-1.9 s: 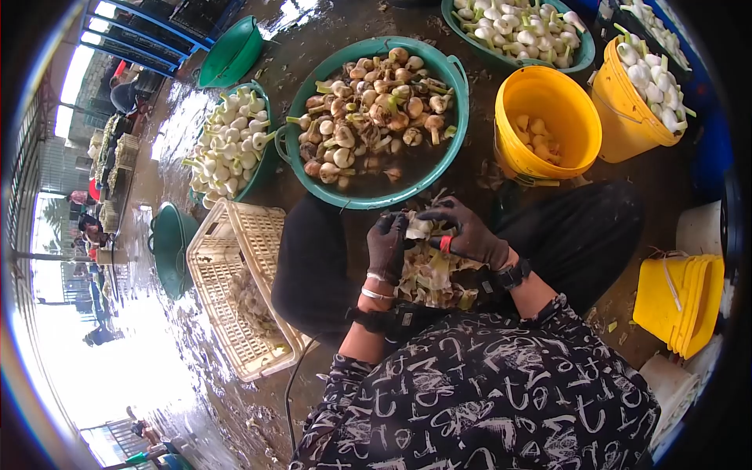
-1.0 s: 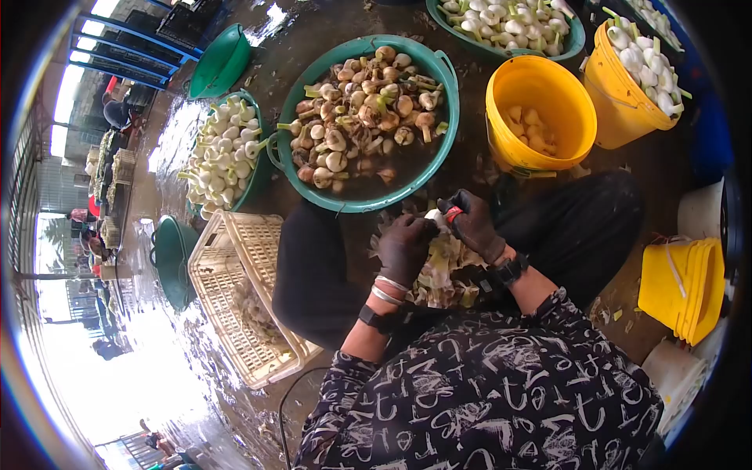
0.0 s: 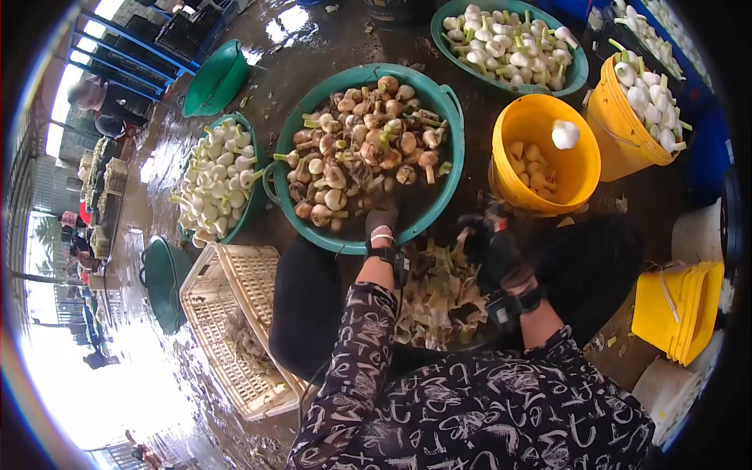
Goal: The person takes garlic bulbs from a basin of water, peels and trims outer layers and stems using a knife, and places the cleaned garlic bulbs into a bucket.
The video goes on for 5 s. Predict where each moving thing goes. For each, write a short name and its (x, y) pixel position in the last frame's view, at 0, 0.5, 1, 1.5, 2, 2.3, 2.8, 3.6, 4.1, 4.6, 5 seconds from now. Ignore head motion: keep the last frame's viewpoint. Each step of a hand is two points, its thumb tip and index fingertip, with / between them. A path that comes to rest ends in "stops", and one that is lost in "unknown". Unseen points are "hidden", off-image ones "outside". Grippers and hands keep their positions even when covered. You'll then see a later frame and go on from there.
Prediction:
small knife with red band: (499, 224) (455, 251) (468, 256) (460, 260) (477, 252) (469, 253) (467, 260) (462, 252) (469, 244) (469, 249) (465, 255)
garlic bulb with long thin stem: (383, 204) (443, 257) (447, 263) (451, 272) (455, 264) (452, 268) (447, 276) (452, 271) (456, 260) (461, 261) (458, 274)
left hand: (399, 203)/(385, 215) (446, 270)/(440, 244) (451, 276)/(443, 254) (442, 274)/(441, 260) (383, 256)/(396, 247) (434, 269)/(426, 253) (433, 269)/(430, 267) (452, 275)/(444, 262) (451, 311)/(440, 305) (456, 275)/(447, 267) (466, 263)/(460, 251)
right hand: (491, 213)/(466, 219) (449, 245)/(452, 250) (467, 257)/(449, 265) (451, 251)/(440, 256) (449, 275)/(446, 252) (445, 274)/(442, 260) (464, 256)/(446, 261) (455, 257)/(450, 257) (460, 250)/(454, 248) (460, 253)/(456, 256) (452, 263)/(454, 261)

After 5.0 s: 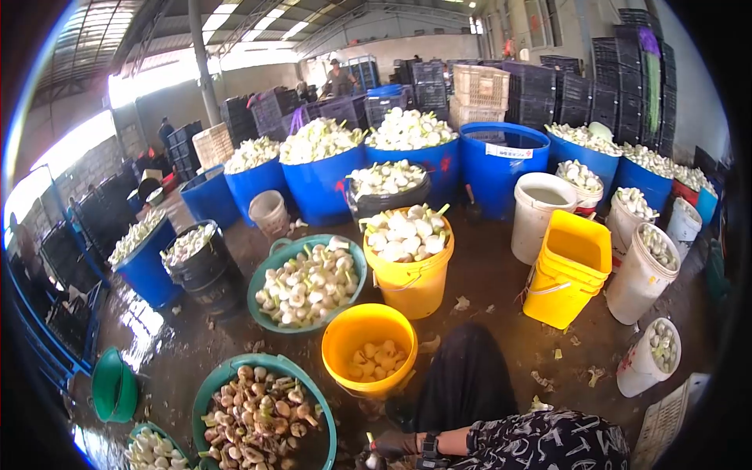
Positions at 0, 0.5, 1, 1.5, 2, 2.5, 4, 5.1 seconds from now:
garlic bulb with long thin stem: (374, 459) (375, 464) (372, 468) (373, 469) (372, 469) (370, 469) outside (351, 468)
left hand: (376, 450)/(368, 447) (376, 444)/(372, 441) (374, 448)/(371, 446) (375, 455)/(371, 452) (374, 458)/(371, 455) (373, 460)/(370, 456) (374, 461)/(369, 457) (357, 469)/(341, 465)

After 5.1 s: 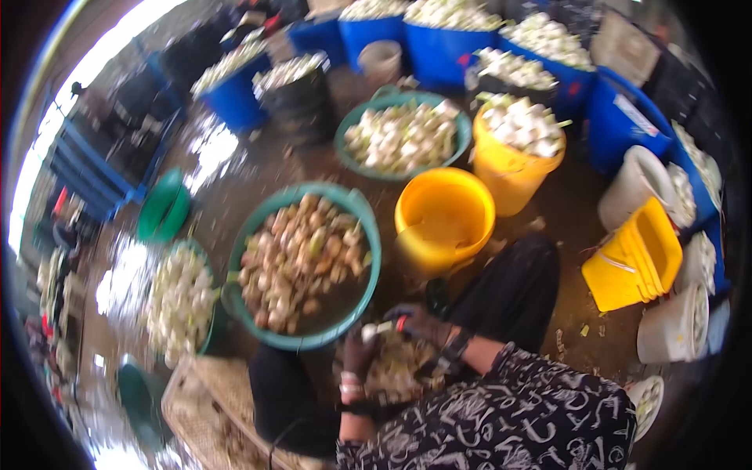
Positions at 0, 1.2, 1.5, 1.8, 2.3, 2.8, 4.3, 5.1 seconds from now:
small knife with red band: (401, 323) (397, 325) (396, 327) (448, 268) (398, 326) (404, 319) (402, 320) (396, 330)
garlic bulb with long thin stem: (371, 331) (382, 327) (382, 328) (392, 268) hidden hidden hidden hidden
garlic bulb with thick stem: (277, 321) (277, 312) (290, 321) (343, 312) (385, 338) (382, 336) (390, 332) (379, 342)
left hand: (375, 336)/(362, 325) (298, 316)/(276, 306) (306, 325)/(290, 319) (347, 331)/(344, 315) (398, 342)/(380, 328) (393, 342)/(386, 331) (386, 340)/(384, 336) (392, 343)/(383, 332)
right hand: (396, 325)/(386, 320) (393, 325)/(392, 322) (392, 326)/(392, 322) (436, 265)/(420, 266) (386, 322)/(391, 324) (395, 320)/(388, 323) (393, 320)/(385, 325) (384, 330)/(386, 333)

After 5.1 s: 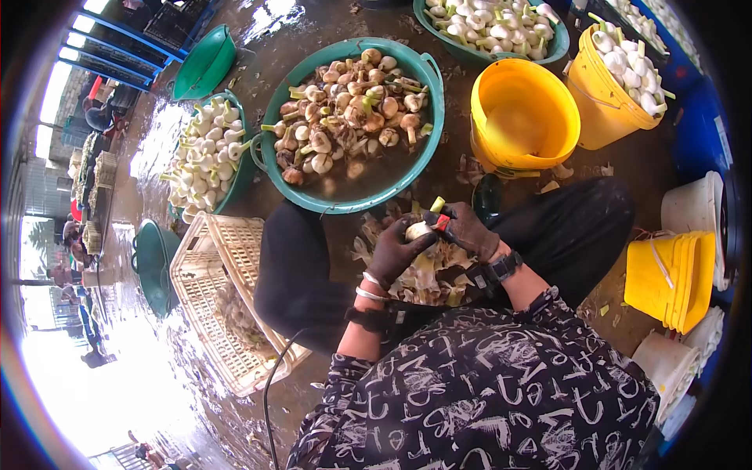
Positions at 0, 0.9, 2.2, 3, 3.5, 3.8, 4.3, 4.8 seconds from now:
small knife with red band: (442, 222) (438, 236) (449, 220) (445, 213) (445, 218) (469, 192) (457, 203) (454, 201)
garlic bulb with thick stem: (419, 231) (432, 223) (429, 233) (430, 228) (436, 239) (451, 199) (441, 214) (439, 212)
left hand: (433, 236)/(425, 219) (421, 233)/(414, 221) (418, 226)/(415, 215) (420, 235)/(416, 223) (429, 255)/(422, 248) (417, 276)/(407, 269) (457, 240)/(447, 246) (432, 217)/(432, 236)
right hand: (428, 218)/(428, 222) (425, 236)/(430, 221) (434, 220)/(422, 224) (434, 204)/(433, 206) (431, 217)/(432, 221) (462, 194)/(450, 200) (452, 197)/(447, 198) (448, 193)/(437, 199)

